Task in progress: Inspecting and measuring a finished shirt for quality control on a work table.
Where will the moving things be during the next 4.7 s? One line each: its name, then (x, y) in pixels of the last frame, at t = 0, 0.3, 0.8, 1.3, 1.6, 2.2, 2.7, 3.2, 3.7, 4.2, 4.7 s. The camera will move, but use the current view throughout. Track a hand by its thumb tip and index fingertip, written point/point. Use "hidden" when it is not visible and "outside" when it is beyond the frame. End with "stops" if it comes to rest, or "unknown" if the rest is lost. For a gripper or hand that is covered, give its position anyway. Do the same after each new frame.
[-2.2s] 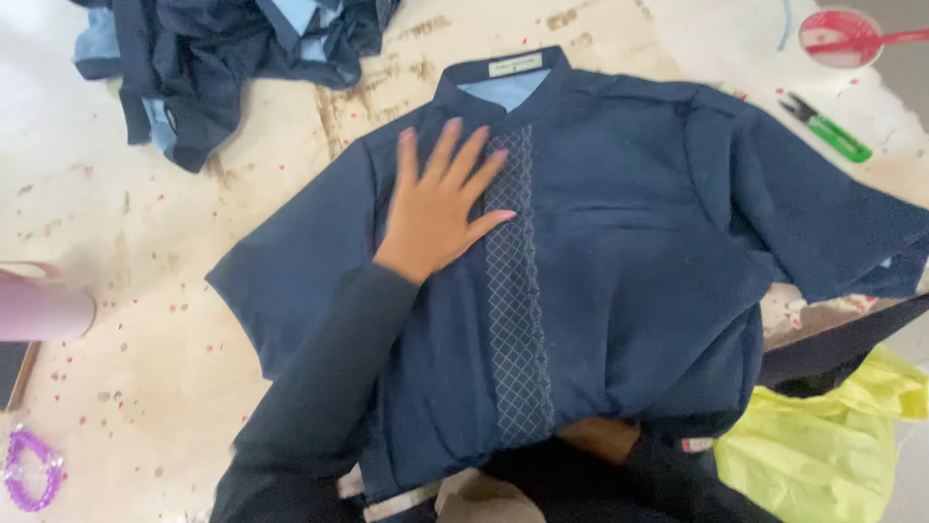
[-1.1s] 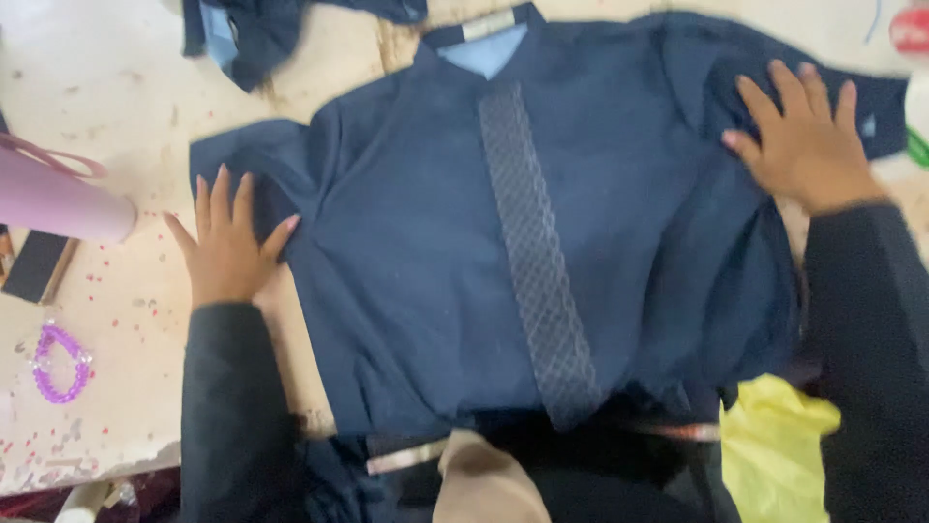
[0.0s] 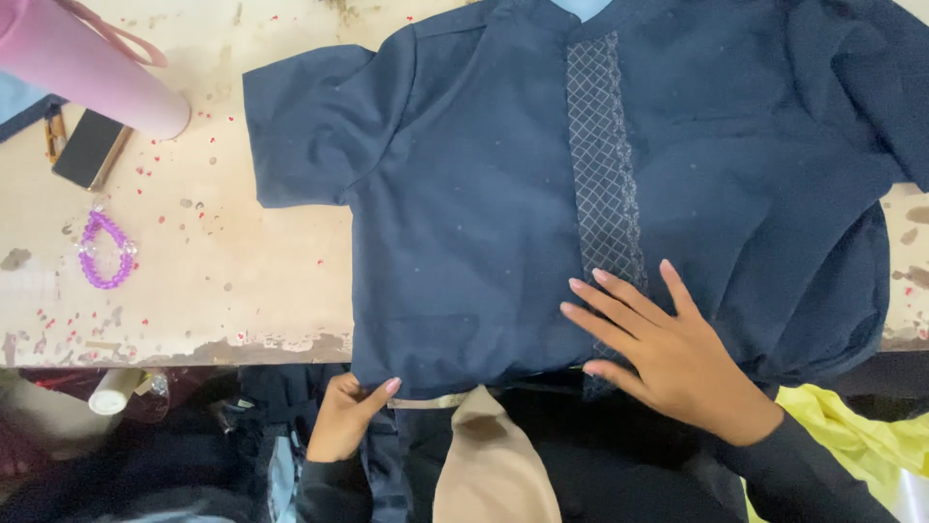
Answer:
navy short-sleeved shirt with embroidered placket: (610, 196) (623, 189) (634, 183) (633, 185) (633, 190) (620, 206) (624, 189) (622, 189) (628, 188) (627, 182) (633, 189)
left hand: (395, 383)/(403, 378) (389, 382)/(403, 384) (402, 382)/(403, 383) (391, 370)/(405, 376) (379, 370)/(370, 400) (350, 221)/(381, 246) (355, 172)/(348, 159) (380, 183)/(315, 151) (386, 198)/(331, 151) (408, 188)/(330, 141) (391, 187)/(334, 140)
right hand: (591, 368)/(568, 306) (622, 356)/(594, 302) (648, 349)/(615, 304) (633, 355)/(607, 296) (622, 347)/(606, 284) (545, 215)/(527, 161) (547, 203)/(531, 153) (556, 199)/(535, 153) (555, 231)/(540, 175) (557, 230)/(540, 177) (565, 289)/(531, 226)

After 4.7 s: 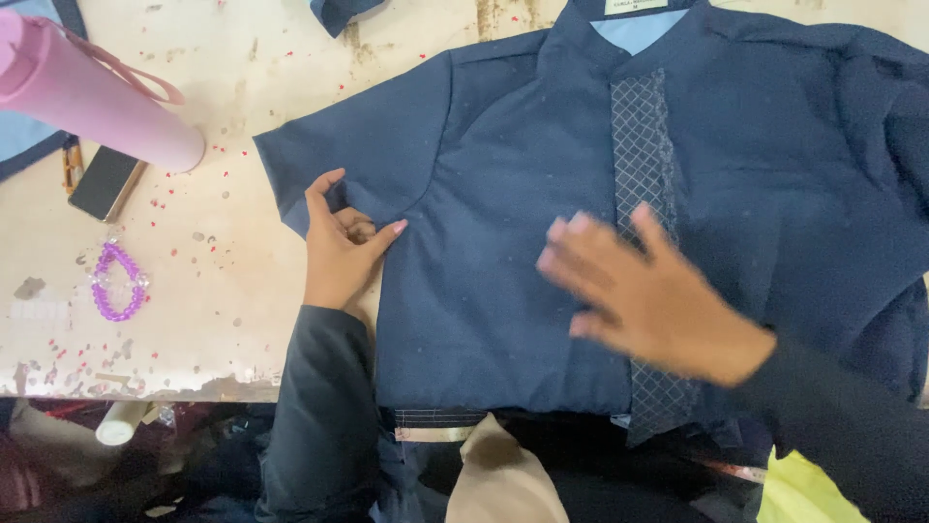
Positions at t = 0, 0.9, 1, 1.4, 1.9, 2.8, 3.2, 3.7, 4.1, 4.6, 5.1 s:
navy short-sleeved shirt with embroidered placket: (646, 230) (644, 224) (643, 226) (650, 227) (643, 244) (620, 233) (618, 236) (622, 238) (631, 246) (574, 244) (579, 244)
left hand: (400, 224)/(344, 176) (376, 232)/(322, 200) (369, 224)/(323, 194) (380, 231)/(330, 200) (462, 247)/(439, 209) (501, 62)/(489, 49) (527, 59)/(511, 22) (672, 87)/(685, 48) (671, 114)/(671, 78) (601, 174)/(598, 111) (583, 145)/(581, 92)
right hand: (576, 332)/(542, 269) (619, 412)/(564, 395) (635, 406)/(568, 402) (634, 424)/(577, 392) (583, 174)/(579, 141) (572, 86)/(573, 58) (601, 63)/(591, 39) (874, 36)/(880, 28) outside (866, 435)/(861, 444) (781, 260)/(775, 216)

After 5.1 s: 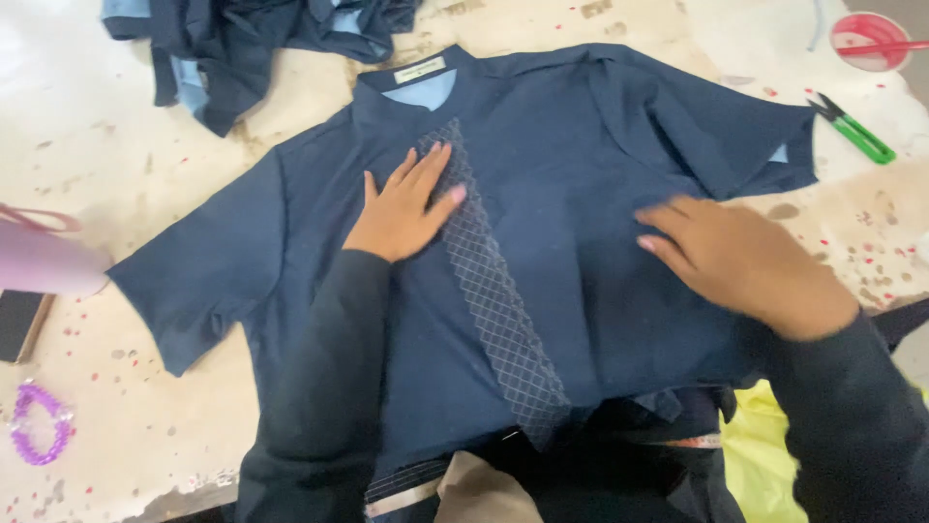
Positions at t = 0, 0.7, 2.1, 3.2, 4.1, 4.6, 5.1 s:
navy short-sleeved shirt with embroidered placket: (482, 269) (488, 256) (484, 256) (487, 250) (490, 252) (490, 253) (495, 246)
left hand: (456, 184)/(447, 140) (413, 151)/(409, 116) (410, 157)/(407, 115) (470, 112)/(442, 113) (476, 105)/(439, 113) stops
right hand: (636, 242)/(626, 206) (449, 116)/(446, 101) (425, 104)/(427, 89) (519, 410)/(500, 363) (574, 33)/(578, 15) (499, 51)/(503, 43) (639, 82)/(681, 49)

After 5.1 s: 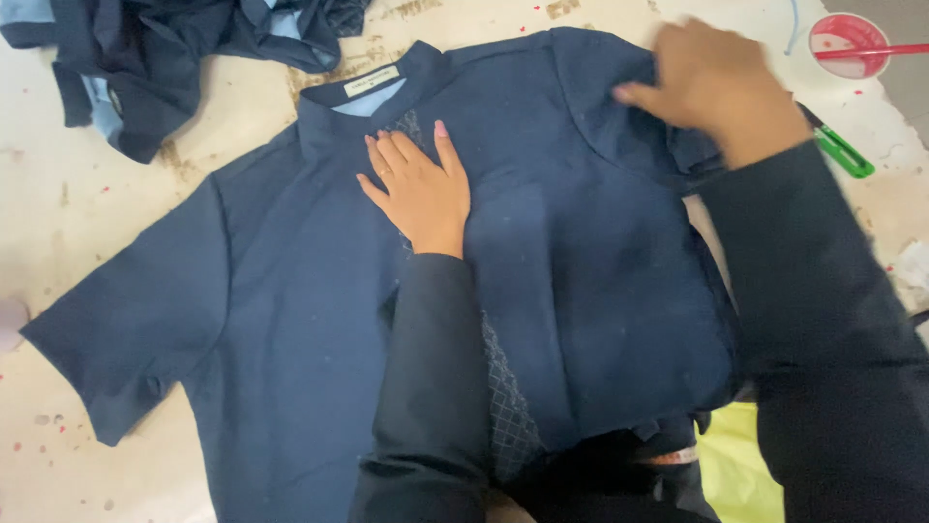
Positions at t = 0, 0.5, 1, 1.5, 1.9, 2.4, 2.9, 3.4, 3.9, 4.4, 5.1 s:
multicolored measuring tape: (675, 456) (675, 456) (675, 456) hidden hidden hidden hidden hidden hidden (391, 517) (411, 516)
right hand: (612, 95)/(655, 56) (756, 190)/(780, 216) (697, 400)/(712, 404) (765, 406)/(749, 404) (736, 322)/(735, 323) (686, 147)/(693, 166) (621, 212)/(627, 158) (594, 471)/(566, 426) (510, 450)/(500, 432) (528, 461)/(524, 459) outside

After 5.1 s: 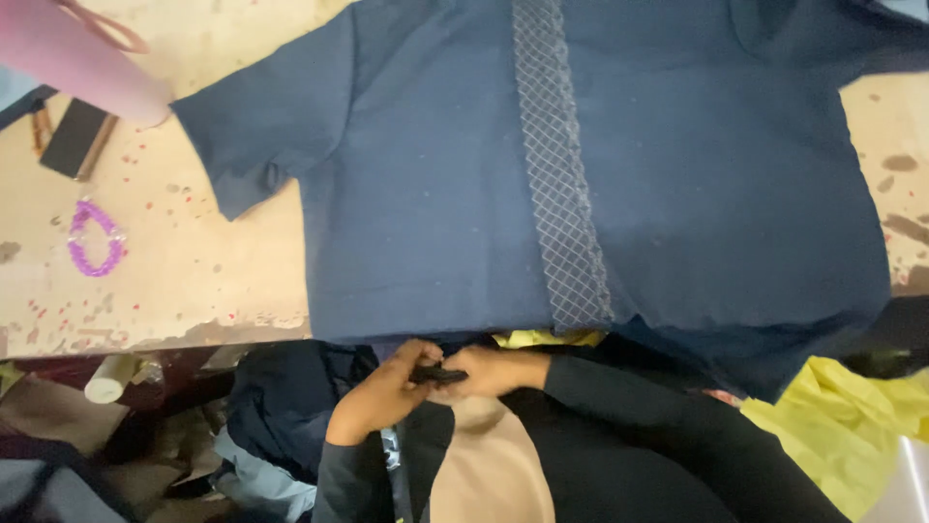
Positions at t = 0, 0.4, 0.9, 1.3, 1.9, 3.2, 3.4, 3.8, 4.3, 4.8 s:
multicolored measuring tape: (443, 378) (434, 390) (440, 386) (499, 337) (501, 246) (310, 178) (309, 177) (312, 175) (436, 157) (555, 128)
left hand: (434, 386)/(442, 358) (430, 384)/(427, 367) (434, 398)/(428, 407) (463, 338)/(469, 359) (291, 176)/(294, 185) (311, 191)/(272, 164) (302, 184)/(271, 162) (303, 169)/(267, 160) stops
right hand: (439, 391)/(460, 386) (445, 389)/(447, 374) (456, 392)/(450, 395) (509, 347)/(506, 350) (301, 139)/(307, 156) (325, 169)/(336, 184) (328, 167)/(337, 184) (319, 164)/(332, 183) (433, 137)/(440, 155) (569, 127)/(583, 129)

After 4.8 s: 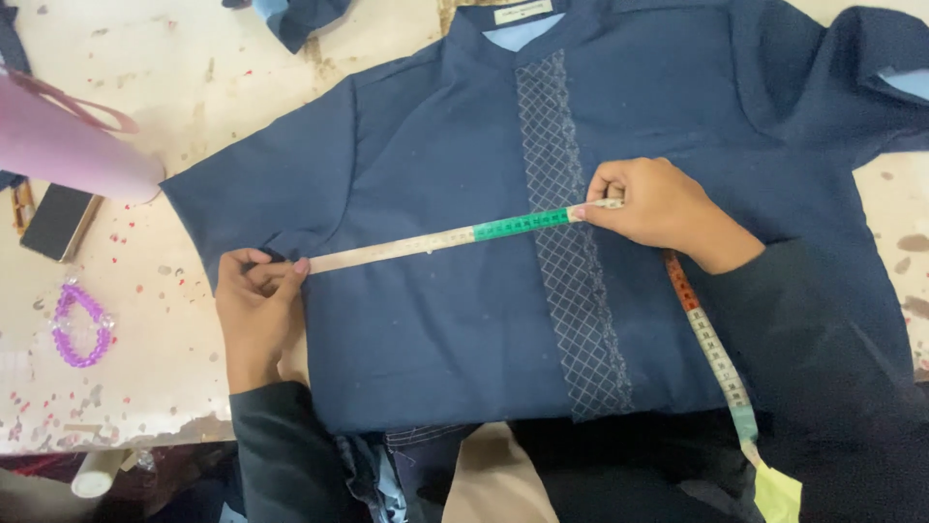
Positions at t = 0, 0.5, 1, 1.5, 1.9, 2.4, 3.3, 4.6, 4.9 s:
multicolored measuring tape: (566, 216) (567, 219) (595, 211) (653, 212) (658, 210) (656, 208) (634, 214) (453, 243) (454, 250)
left hand: (303, 264)/(265, 258) (305, 263)/(270, 257) (619, 283)/(578, 223) (630, 286)/(576, 218) (629, 287)/(580, 218) (629, 288)/(578, 217) (632, 289)/(573, 219) (404, 280)/(394, 246) (423, 289)/(415, 285)
right hand: (580, 213)/(594, 213) (579, 218)/(598, 218) (573, 215)/(590, 216) (872, 188)/(861, 189) (894, 188)/(869, 173) (895, 175)/(834, 181) (819, 180)/(850, 185) (463, 229)/(446, 241) (468, 233)/(457, 243)

